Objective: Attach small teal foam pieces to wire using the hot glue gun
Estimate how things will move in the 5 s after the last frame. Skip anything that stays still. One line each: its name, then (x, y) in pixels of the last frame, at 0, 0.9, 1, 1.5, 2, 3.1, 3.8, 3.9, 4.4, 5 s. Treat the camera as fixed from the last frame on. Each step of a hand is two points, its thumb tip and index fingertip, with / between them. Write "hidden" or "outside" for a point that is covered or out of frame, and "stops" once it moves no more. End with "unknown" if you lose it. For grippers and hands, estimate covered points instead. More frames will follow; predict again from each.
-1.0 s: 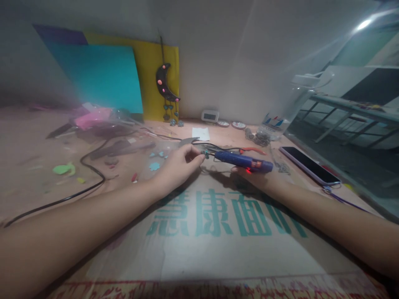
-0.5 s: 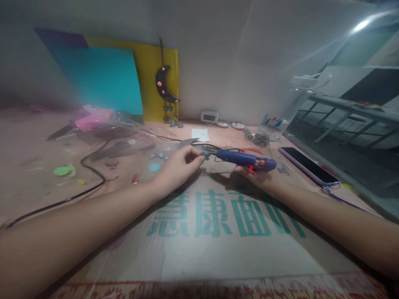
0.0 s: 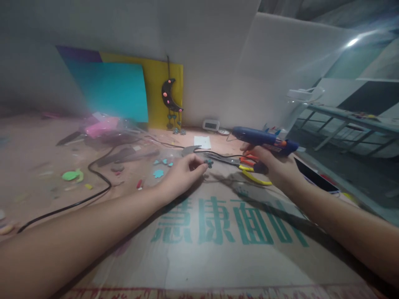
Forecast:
dark blue hot glue gun: (265, 140) (219, 135) stops
right hand: (253, 145)/(246, 149) (225, 131)/(228, 130) (233, 127)/(233, 129) (205, 171)/(211, 165) (213, 165)/(214, 160) (218, 162)/(217, 168) (212, 171)/(216, 166) (211, 172)/(215, 162) (217, 165)/(217, 169) (218, 161)/(220, 165)

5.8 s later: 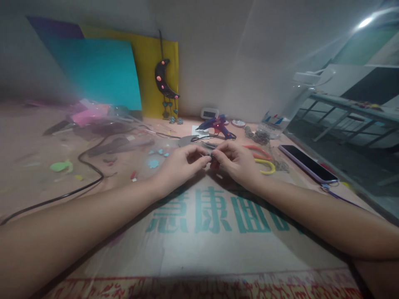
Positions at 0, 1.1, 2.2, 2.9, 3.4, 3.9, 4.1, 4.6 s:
teal foam piece on short wire: (211, 157) (210, 156) (207, 153) (209, 155) (209, 155) (209, 152) stops
left hand: (209, 157)/(209, 159) (208, 156)/(208, 161) (205, 152)/(205, 157) (206, 155)/(208, 157) (207, 156)/(210, 157) (206, 153)/(206, 156) (205, 151)/(205, 154) (203, 151)/(203, 153)
right hand: (211, 152)/(216, 157) (214, 152)/(214, 156) (209, 157)/(213, 155) (209, 154)/(212, 162) (208, 153)/(216, 156) (208, 157)/(214, 150) (205, 162)/(212, 150) (206, 160)/(209, 157)

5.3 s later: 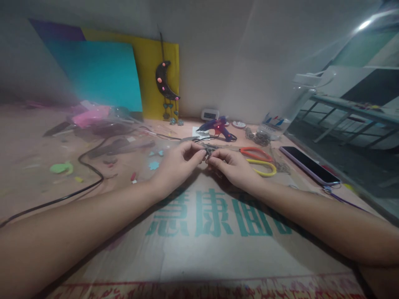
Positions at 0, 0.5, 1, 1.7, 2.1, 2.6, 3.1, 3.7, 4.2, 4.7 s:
teal foam piece on short wire: (208, 153) (206, 151) (206, 150) (205, 151) (208, 154) (207, 153) (210, 156) (213, 160) stops
left hand: (205, 152)/(204, 156) (203, 150)/(202, 153) (203, 149)/(201, 154) (202, 149)/(201, 154) (204, 152)/(204, 156) (204, 152)/(203, 158) (207, 157)/(209, 161) (211, 161)/(215, 162) stops
right hand: (208, 158)/(210, 166) (204, 163)/(207, 158) (222, 152)/(219, 144) (218, 147)/(217, 159) (211, 156)/(214, 150) (213, 153)/(214, 155) (217, 152)/(213, 154) (213, 154)/(215, 156) stops

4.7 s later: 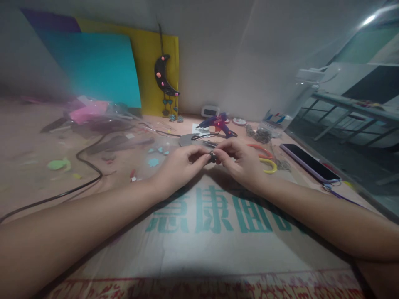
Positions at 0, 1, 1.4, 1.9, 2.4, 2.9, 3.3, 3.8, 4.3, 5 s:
teal foam piece on short wire: (213, 157) (211, 153) (211, 154) (212, 152) (209, 156) (208, 156) (209, 153) (211, 149) stops
left hand: (210, 157)/(214, 160) (208, 154)/(209, 157) (208, 154)/(210, 156) (210, 153)/(211, 153) (209, 152)/(208, 157) (200, 141)/(204, 150) (193, 138)/(192, 154) (200, 148)/(204, 147) (206, 151)/(201, 156) (205, 150)/(201, 154)
right hand: (215, 152)/(217, 154) (213, 155)/(217, 156) (213, 154)/(218, 152) (213, 151)/(214, 156) (211, 156)/(210, 159) (213, 156)/(212, 158) (214, 151)/(214, 154) (214, 147)/(215, 152) (210, 152)/(212, 146) (214, 150)/(213, 161)

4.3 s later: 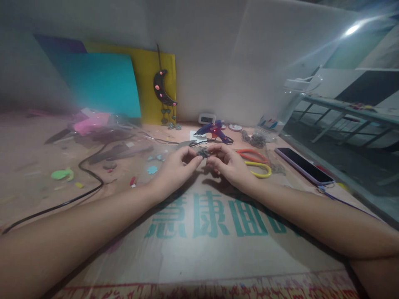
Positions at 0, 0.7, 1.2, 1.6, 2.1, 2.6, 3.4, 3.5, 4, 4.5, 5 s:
right hand: (206, 159)/(208, 153) (209, 157)/(209, 167) (207, 157)/(207, 159) (206, 161)/(204, 164) (206, 162)/(204, 164) (206, 163)/(203, 164) (207, 160)/(211, 155) (209, 158)/(211, 158) (211, 156)/(210, 166) (207, 161)/(208, 164) (209, 160)/(206, 167)

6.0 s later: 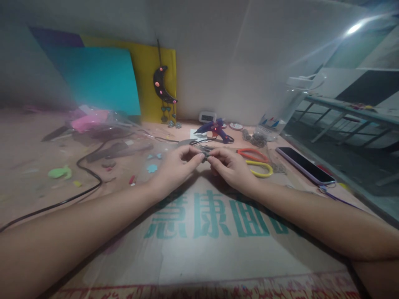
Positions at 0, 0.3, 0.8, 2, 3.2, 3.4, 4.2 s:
left hand: (205, 156)/(203, 159) (203, 155)/(204, 156) (204, 156)/(205, 156) (196, 150)/(197, 148) (205, 160)/(203, 161) (204, 159)/(204, 160) (201, 160)/(201, 157)
right hand: (208, 159)/(208, 161) (208, 158)/(207, 161) (208, 158)/(207, 162) (210, 153)/(209, 156) (208, 157)/(207, 159) (207, 157)/(208, 160) (213, 148)/(214, 153)

